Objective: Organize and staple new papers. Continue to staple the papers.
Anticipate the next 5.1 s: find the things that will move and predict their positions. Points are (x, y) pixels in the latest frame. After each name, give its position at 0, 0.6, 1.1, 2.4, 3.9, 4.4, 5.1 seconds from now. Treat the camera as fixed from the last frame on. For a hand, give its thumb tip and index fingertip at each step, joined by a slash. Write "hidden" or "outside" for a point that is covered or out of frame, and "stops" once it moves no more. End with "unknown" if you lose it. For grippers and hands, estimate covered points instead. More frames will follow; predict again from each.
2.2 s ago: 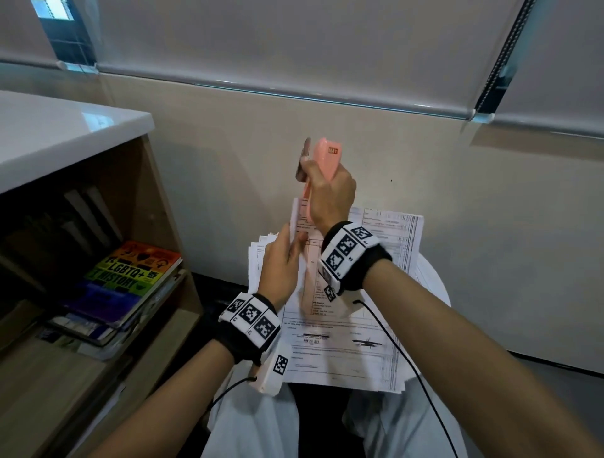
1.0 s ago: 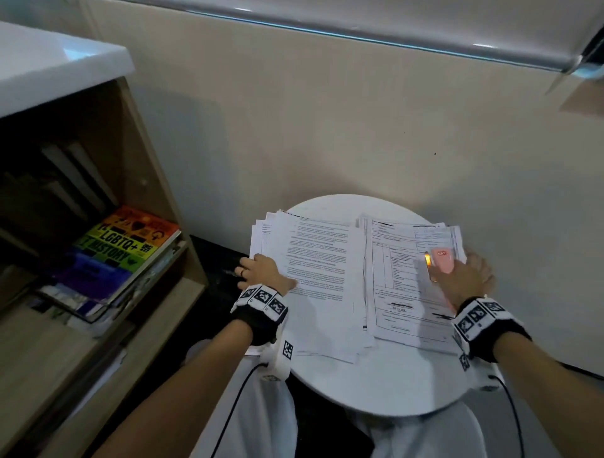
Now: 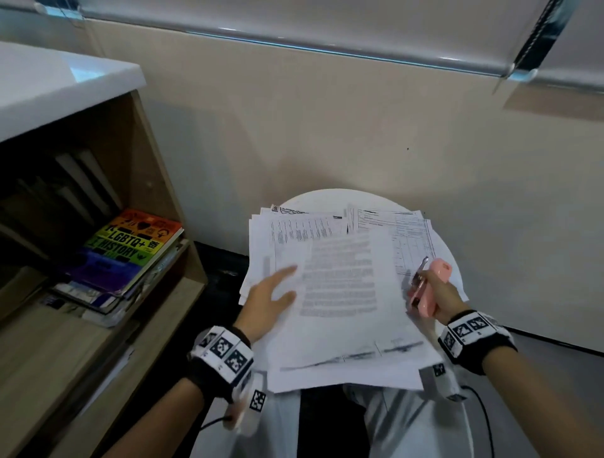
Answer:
pink stapler: (430, 286) (331, 291) (316, 279) (363, 285) (298, 284) (265, 300) (376, 317)
paper packet with text paragraphs: (344, 304) (336, 343) (333, 344) (351, 342) (336, 330) stops
left hand: (297, 290)/(295, 260) (308, 309)/(302, 278) (306, 314)/(304, 278) (342, 323)/(345, 281) (285, 290)/(279, 283) (214, 286)/(219, 288) (202, 326)/(207, 333)
right hand: (418, 274)/(418, 279) (321, 282)/(327, 266) (314, 282)/(320, 261) (359, 289)/(368, 276) (288, 289)/(298, 260) (257, 310)/(261, 277) (368, 316)/(374, 292)

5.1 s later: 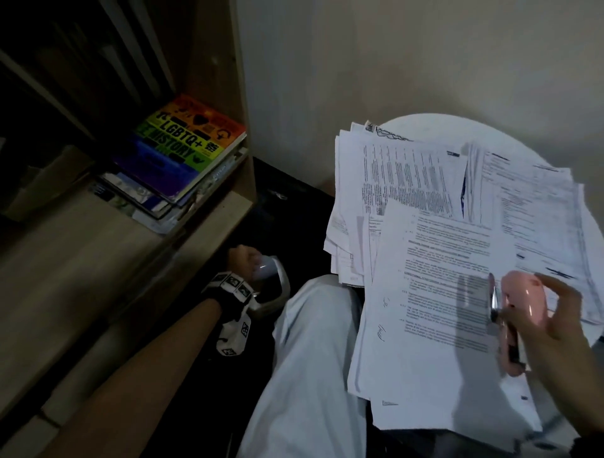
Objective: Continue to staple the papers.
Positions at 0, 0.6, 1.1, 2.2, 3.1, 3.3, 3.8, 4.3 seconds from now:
pink stapler: (519, 316) (499, 315) (529, 311) (530, 324) outside outside outside outside
paper packet with text paragraphs: (444, 312) (448, 325) (466, 334) (472, 336) outside outside outside outside
left hand: (259, 254)/(262, 263) (401, 270)/(377, 241) (406, 272)/(395, 265) (408, 258)/(406, 254) (590, 110)/(508, 5) (473, 171)/(454, 115) (524, 112)/(515, 92) (496, 189)/(505, 179)
right hand: (503, 310)/(529, 283) (484, 303)/(481, 307) (515, 299)/(506, 307) (517, 314)/(507, 314) outside outside outside outside

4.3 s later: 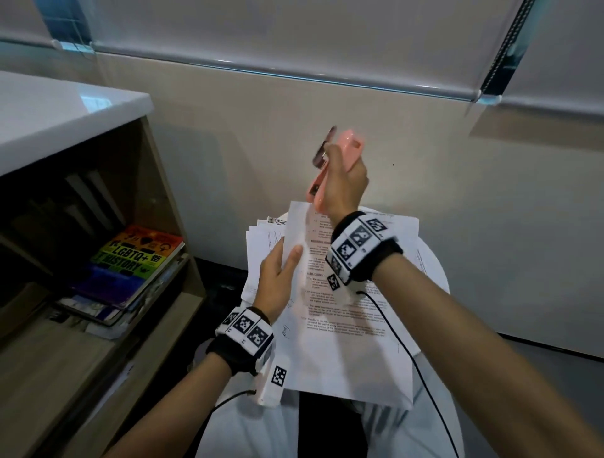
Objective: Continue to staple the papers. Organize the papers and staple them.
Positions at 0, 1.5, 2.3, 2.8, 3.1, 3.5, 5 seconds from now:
pink stapler: (337, 166) (413, 255) (392, 286) (395, 286) (401, 284) (369, 269) (311, 265)
paper packet with text paragraphs: (344, 307) (385, 269) (391, 260) stops
paper packet with text table: (269, 250) (302, 267) (304, 268) (310, 247) (338, 319) (341, 337) (333, 340)
left hand: (298, 245)/(306, 239) (284, 271)/(256, 263) (278, 268)/(255, 254) (270, 243)/(259, 230) (291, 303)/(293, 290) (306, 308)/(297, 306) (307, 321)/(303, 284)
right hand: (325, 145)/(322, 155) (397, 250)/(404, 263) (382, 277)/(384, 286) (382, 276)/(384, 284) (390, 271)/(391, 282) (356, 268)/(364, 258) (307, 267)/(319, 254)

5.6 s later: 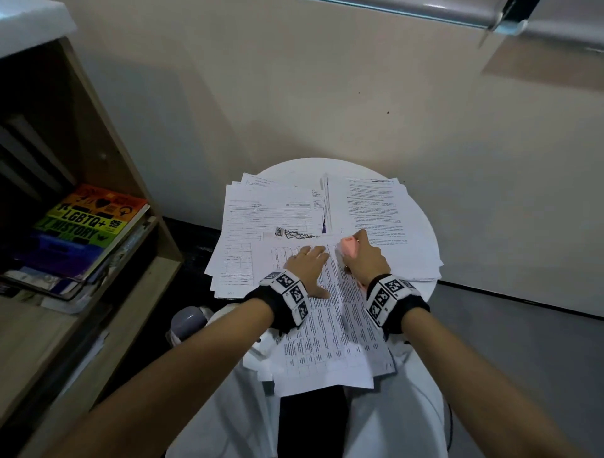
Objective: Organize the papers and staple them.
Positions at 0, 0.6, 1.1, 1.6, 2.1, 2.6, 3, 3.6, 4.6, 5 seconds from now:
pink stapler: (349, 250) (340, 240) (338, 223) (312, 241) (300, 272) (303, 283) (301, 284) (362, 298) (369, 296) (370, 295)
paper packet with text table: (326, 312) (327, 313) (323, 312) (314, 306) (314, 306) (314, 306) (314, 306) (319, 310) (327, 301) (324, 300)
left hand: (329, 294)/(325, 249) (326, 298)/(328, 252) (327, 288)/(326, 258) (298, 242)/(295, 240) (177, 268)/(188, 269) (185, 326)/(186, 327) (180, 301)/(184, 320) (284, 280)/(250, 260) (290, 261)/(280, 255) (284, 261)/(272, 260)
right hand: (339, 252)/(352, 243) (335, 244)/(348, 229) (332, 228)/(344, 214) (303, 241)/(313, 225) (288, 264)/(294, 246) (301, 280)/(297, 259) (299, 284)/(295, 258) (336, 309)/(358, 302) (346, 302)/(362, 286) (347, 301)/(361, 287)

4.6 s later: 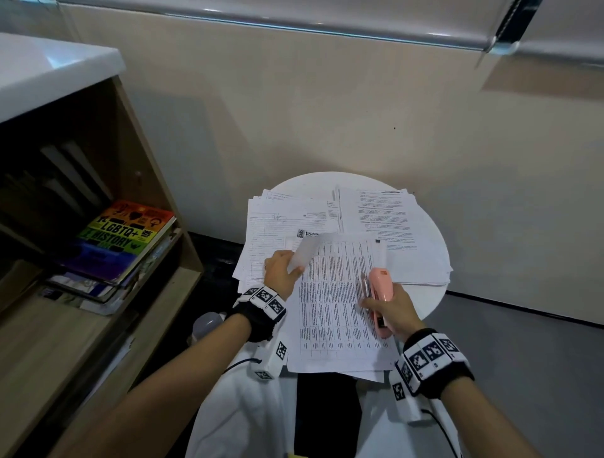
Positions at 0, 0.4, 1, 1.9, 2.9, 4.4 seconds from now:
pink stapler: (380, 298) (381, 298) (411, 274) (395, 224) (398, 224) (287, 105)
paper packet with text table: (340, 302) (337, 301) (338, 268) (344, 208) (335, 214) (329, 253)
left hand: (305, 265)/(296, 260) (299, 265)/(288, 265) (317, 238)/(311, 228) (307, 185)/(298, 169) (298, 191)/(289, 178) (264, 173)/(273, 188)
right hand: (358, 303)/(374, 289) (359, 303)/(373, 291) (381, 293)/(383, 271) (367, 244)/(374, 211) (368, 239)/(382, 211) (267, 79)/(269, 99)

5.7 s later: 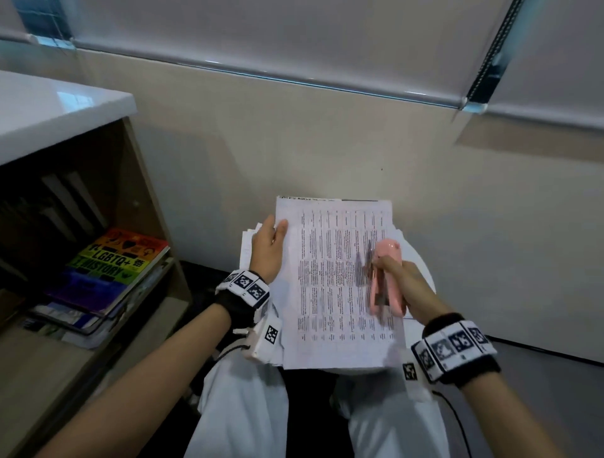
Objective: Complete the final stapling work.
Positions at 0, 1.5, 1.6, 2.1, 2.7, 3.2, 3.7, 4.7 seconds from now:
pink stapler: (387, 276) (392, 281) (392, 270) (294, 289) (276, 275) (274, 269) (308, 271) (304, 280)
paper packet with text table: (337, 281) (376, 268) stops
paper packet with lined form: (250, 246) (307, 306) (313, 325) (310, 336) (306, 340) (306, 338) (301, 341) (302, 346)
left hand: (283, 218)/(284, 231) (266, 304)/(271, 290) (272, 320)/(271, 308) (280, 323)/(275, 293) (280, 328)/(277, 295) (279, 329)/(276, 295) (273, 330)/(264, 290) (285, 316)/(288, 284)
right hand: (374, 260)/(370, 273) (381, 274)/(381, 279) (380, 262)/(381, 265) (283, 286)/(292, 276) (267, 274)/(279, 267) (267, 269)/(280, 262) (303, 272)/(313, 263) (299, 283)/(309, 272)

